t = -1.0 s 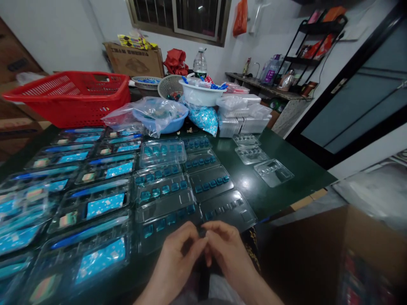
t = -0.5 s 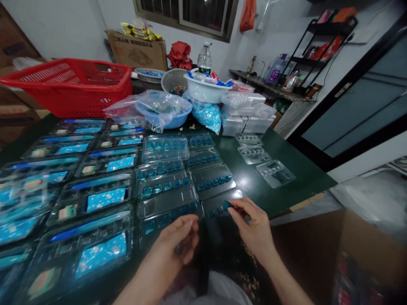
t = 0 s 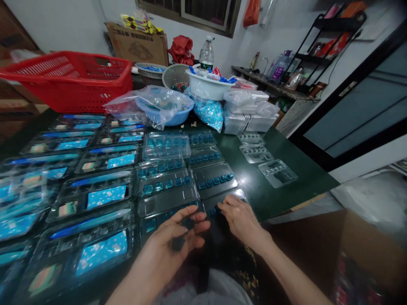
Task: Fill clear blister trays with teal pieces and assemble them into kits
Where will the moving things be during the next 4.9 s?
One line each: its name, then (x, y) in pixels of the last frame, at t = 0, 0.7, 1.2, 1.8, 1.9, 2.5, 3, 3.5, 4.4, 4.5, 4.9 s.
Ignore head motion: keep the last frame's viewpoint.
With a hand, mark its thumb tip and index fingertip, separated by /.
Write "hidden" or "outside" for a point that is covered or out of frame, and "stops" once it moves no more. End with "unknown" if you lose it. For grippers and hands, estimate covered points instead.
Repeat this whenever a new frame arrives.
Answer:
small teal piece: (188, 224) (206, 227) (211, 228) (234, 202) (233, 202) (231, 205) stops
small teal piece: hidden hidden hidden hidden hidden (200, 222) (210, 224) (214, 227) (237, 202) stops
small teal piece: hidden hidden hidden hidden hidden (193, 235) (196, 246) (199, 249) (193, 236) (191, 236) (198, 232)
left hand: (189, 227)/(195, 208) (204, 236)/(211, 216) (210, 229)/(208, 241) (205, 219)/(212, 221) (201, 217)/(209, 220) (197, 205)/(209, 205) (210, 220)/(213, 217) (214, 223)/(215, 235) (206, 212)/(210, 218) (205, 210)/(209, 216) (200, 203)/(210, 209)
right hand: (226, 209)/(219, 210) (212, 230)/(207, 228) (214, 231)/(211, 227) (238, 210)/(232, 202) (239, 205)/(232, 200) (234, 210)/(225, 196) (218, 227)/(212, 224) (219, 234)/(214, 225) (245, 206)/(236, 197) (245, 208)/(236, 197) (228, 222)/(223, 208)

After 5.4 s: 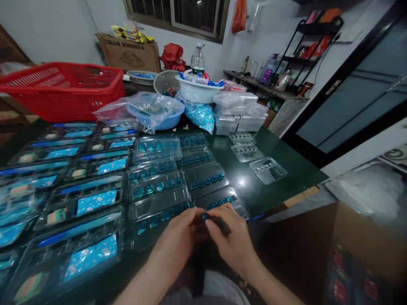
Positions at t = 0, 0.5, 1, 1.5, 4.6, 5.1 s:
small teal piece: (205, 217) (212, 217) (213, 220) (239, 199) hidden hidden
left hand: (198, 211)/(205, 214) (210, 219)/(207, 226) (211, 217)/(214, 229) (217, 213)/(220, 212) unknown
right hand: (211, 223)/(206, 218) (217, 222)/(212, 216) (216, 229)/(211, 218) (243, 204)/(239, 199) unknown

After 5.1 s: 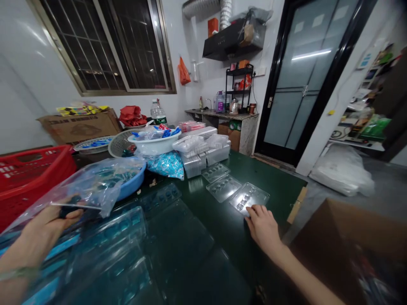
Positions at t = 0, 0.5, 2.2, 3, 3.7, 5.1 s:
clear blister tray: (249, 200) (243, 229) (242, 236) stops
right hand: (248, 218)/(245, 214) (241, 252)/(239, 259) outside outside outside outside

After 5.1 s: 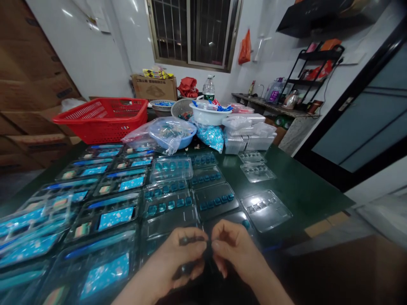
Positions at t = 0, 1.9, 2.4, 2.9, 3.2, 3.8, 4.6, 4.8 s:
black scissors: hidden hidden hidden (213, 148) (205, 187) (214, 231) (252, 221) (255, 215)
handful of teal pieces: (186, 268) hidden hidden hidden (134, 219) (182, 224) (214, 211) (218, 206)
right hand: (212, 245)/(214, 244) (191, 146)/(193, 145) (195, 147)/(198, 146) (209, 151)/(211, 148) (206, 207)/(204, 182) (221, 263)/(208, 233) (247, 228)/(231, 217) (250, 220)/(236, 213)

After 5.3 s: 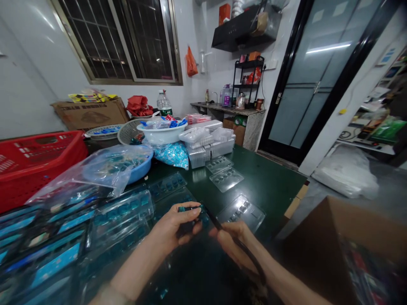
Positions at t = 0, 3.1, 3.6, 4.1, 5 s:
handful of teal pieces: (185, 229) hidden outside outside outside
small teal piece: hidden hidden hidden (213, 247) (228, 225)
right hand: (219, 233)/(208, 240) (95, 157)/(89, 158) outside (214, 254)/(209, 243) (229, 228)/(224, 216)

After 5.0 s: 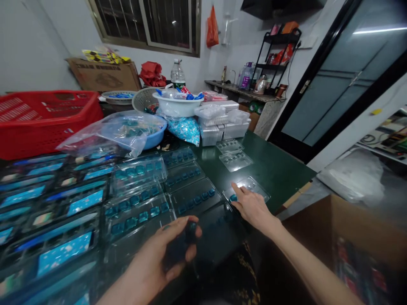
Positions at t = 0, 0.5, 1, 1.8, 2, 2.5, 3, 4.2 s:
handful of teal pieces: (178, 247) (190, 247) (188, 248) (189, 248) (189, 250) (177, 258) (177, 254) (185, 238)
small teal piece: hidden hidden hidden hidden hidden hidden (197, 230) (238, 196)
left hand: (188, 218)/(195, 219) (198, 216)/(203, 215) (199, 218)/(203, 223) (195, 222)/(195, 224) (195, 221)/(196, 228) (193, 224)/(190, 230) (192, 227)/(185, 225) (184, 207)/(199, 215)
right hand: (234, 200)/(231, 189) (205, 222)/(203, 224) (202, 226)/(202, 225) (200, 226)/(202, 236) (201, 228)/(203, 237) (201, 234)/(202, 241) (205, 234)/(199, 226) (240, 195)/(237, 199)

